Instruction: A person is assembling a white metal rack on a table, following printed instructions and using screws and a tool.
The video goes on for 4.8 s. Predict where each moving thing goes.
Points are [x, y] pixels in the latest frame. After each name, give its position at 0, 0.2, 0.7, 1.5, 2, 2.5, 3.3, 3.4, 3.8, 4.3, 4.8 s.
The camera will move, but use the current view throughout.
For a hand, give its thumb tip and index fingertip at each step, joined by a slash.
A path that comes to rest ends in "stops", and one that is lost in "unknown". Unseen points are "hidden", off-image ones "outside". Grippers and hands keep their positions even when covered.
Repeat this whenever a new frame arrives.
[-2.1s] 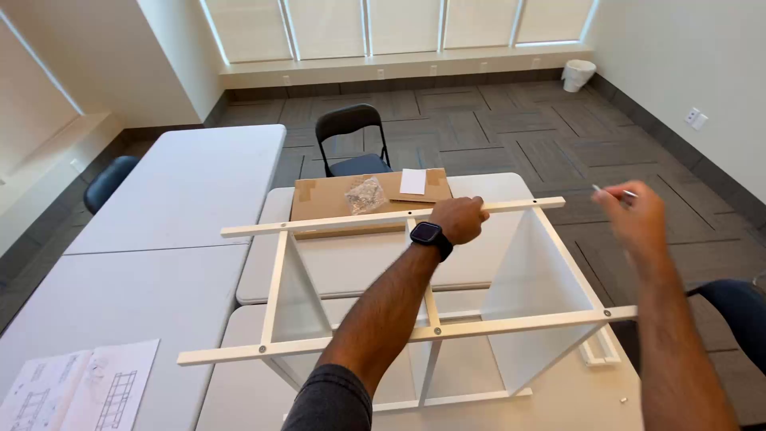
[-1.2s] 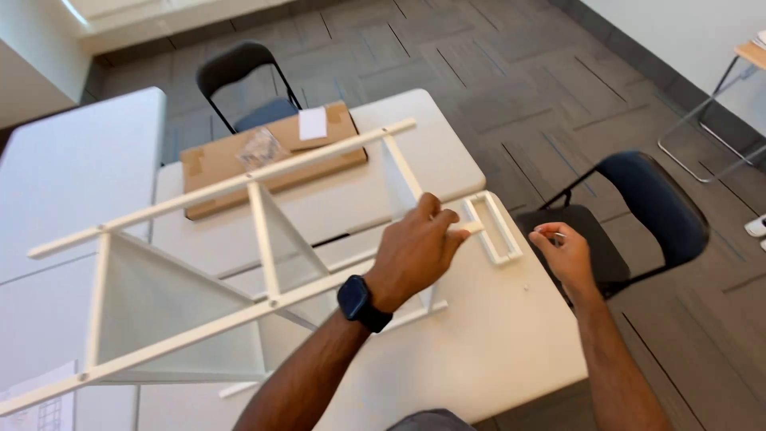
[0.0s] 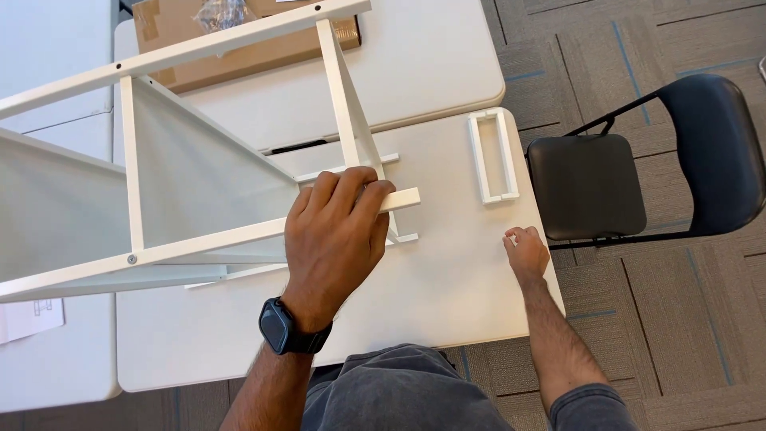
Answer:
silver hex key: hidden hidden hidden [532, 157] [218, 129] outside outside outside outside outside outside
left hand: [383, 199]/[386, 192] [383, 199]/[387, 191] [381, 197]/[386, 191] [296, 249]/[290, 216] outside outside outside outside outside outside outside
right hand: [505, 240]/[506, 238] [505, 237]/[508, 237] [507, 241]/[509, 234] [528, 154]/[515, 139] outside outside outside outside outside outside outside

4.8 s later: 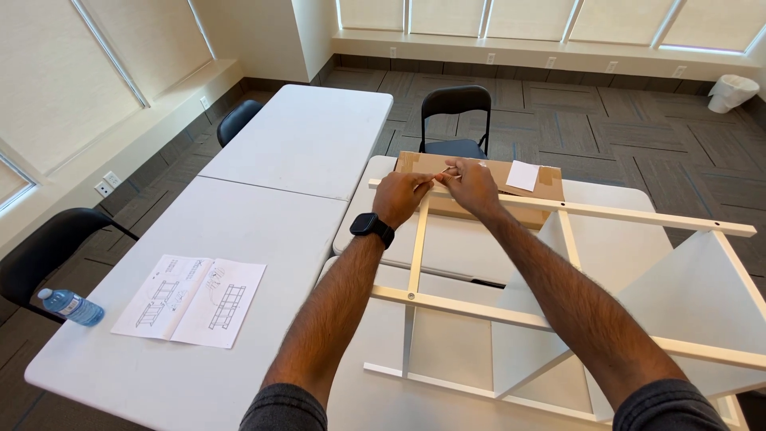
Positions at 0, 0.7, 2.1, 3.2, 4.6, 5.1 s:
silver hex key: [448, 175] [430, 185] [429, 189] [445, 172] [428, 188] [449, 177]
left hand: [430, 181]/[435, 173] [413, 180]/[430, 177] [407, 194]/[429, 184] [420, 187]/[434, 179] [407, 186]/[424, 180] [419, 188]/[434, 179]
right hand: [436, 172]/[446, 162] [433, 191]/[419, 173] [419, 205]/[421, 184] [434, 173]/[442, 158] [427, 200]/[416, 177] [437, 178]/[436, 173]

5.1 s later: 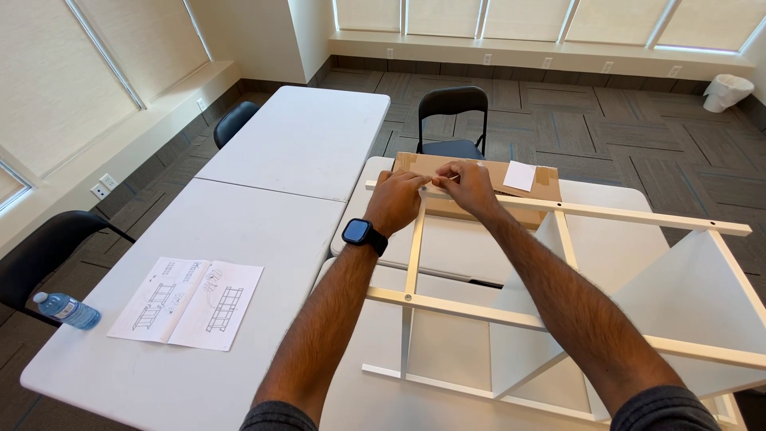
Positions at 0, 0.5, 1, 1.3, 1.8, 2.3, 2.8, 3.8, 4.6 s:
silver hex key: [445, 178] [425, 171] [428, 190] [423, 189] [432, 179] [439, 172] [427, 187] [445, 173] [424, 189]
right hand: [433, 179]/[433, 175] [428, 189]/[430, 159] [413, 198]/[413, 184] [416, 196]/[417, 187] [435, 188]/[427, 180] [430, 175]/[436, 162] [417, 194]/[408, 179] [434, 174]/[441, 173] [418, 197]/[409, 179]

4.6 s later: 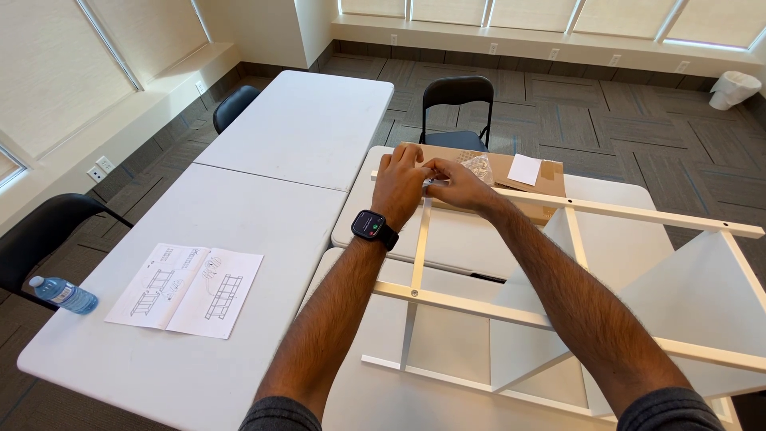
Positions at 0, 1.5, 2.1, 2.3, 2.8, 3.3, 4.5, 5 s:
silver hex key: [432, 182] [443, 162] [433, 181] [434, 181] [447, 169] [430, 161] hidden hidden
left hand: [421, 179]/[432, 171] [423, 184]/[438, 171] [427, 182]/[433, 174] [427, 183]/[432, 175] [425, 183]/[441, 174] [421, 183]/[437, 169] [413, 192]/[420, 180] [439, 167]/[438, 169]
right hand: [425, 190]/[417, 171] [439, 166]/[451, 150] [418, 187]/[419, 176] [416, 187]/[421, 179] [444, 183]/[437, 165] [428, 171]/[431, 155] [385, 204]/[375, 176] [409, 176]/[400, 150]

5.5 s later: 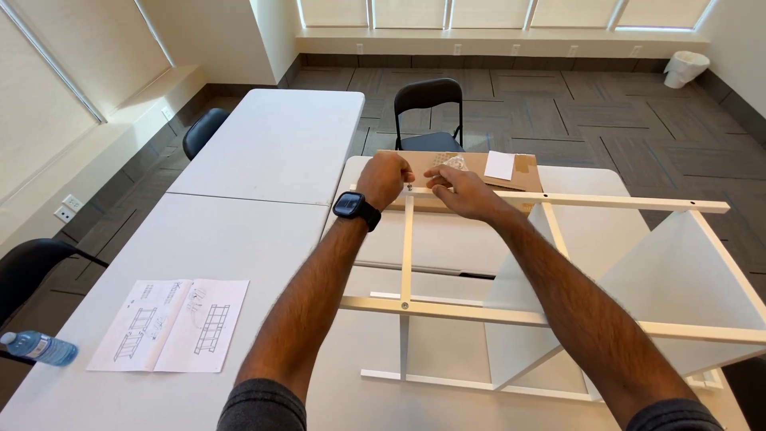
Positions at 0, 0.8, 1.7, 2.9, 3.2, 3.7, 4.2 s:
white metal rail with holes: [543, 198] [543, 198] [539, 198] [539, 199] [537, 199] [584, 171] outside
silver hex key: [409, 181] hidden [414, 195] [407, 185] [397, 156] [312, 231] [556, 373]
small silver screw: [409, 188] hidden [406, 193] [408, 189] [389, 152] [299, 215] [539, 346]
left hand: [410, 176]/[413, 177] [407, 186]/[404, 189] [408, 189]/[412, 188] [412, 183]/[404, 182] [390, 145]/[391, 162] [293, 205]/[301, 230] [534, 323]/[528, 368]
right hand: [435, 188]/[426, 174] [597, 141]/[576, 124] [552, 205]/[544, 210] [556, 203]/[539, 203] [555, 205]/[539, 204] [602, 186]/[582, 165] outside

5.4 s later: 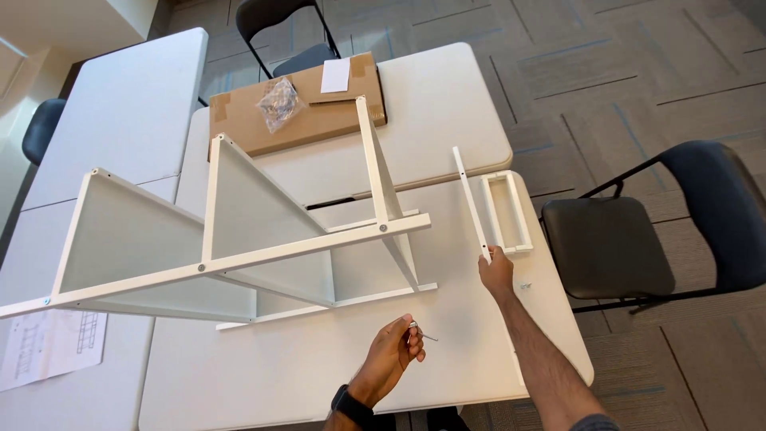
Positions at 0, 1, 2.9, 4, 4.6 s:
white metal rail with holes: [485, 245] [479, 230] stops
silver hex key: [426, 335] [431, 335] [446, 317] [471, 332] hidden
small silver screw: [413, 323] [418, 324] [432, 306] [460, 319] hidden
left hand: [410, 315]/[411, 337] [415, 315]/[418, 335] [429, 296]/[430, 320] [455, 310]/[458, 331] [517, 344]/[511, 355]
right hand: [480, 254]/[487, 247] [475, 241]/[484, 237] [727, 219]/[726, 212] [742, 411]/[727, 360] [517, 357]/[514, 345]

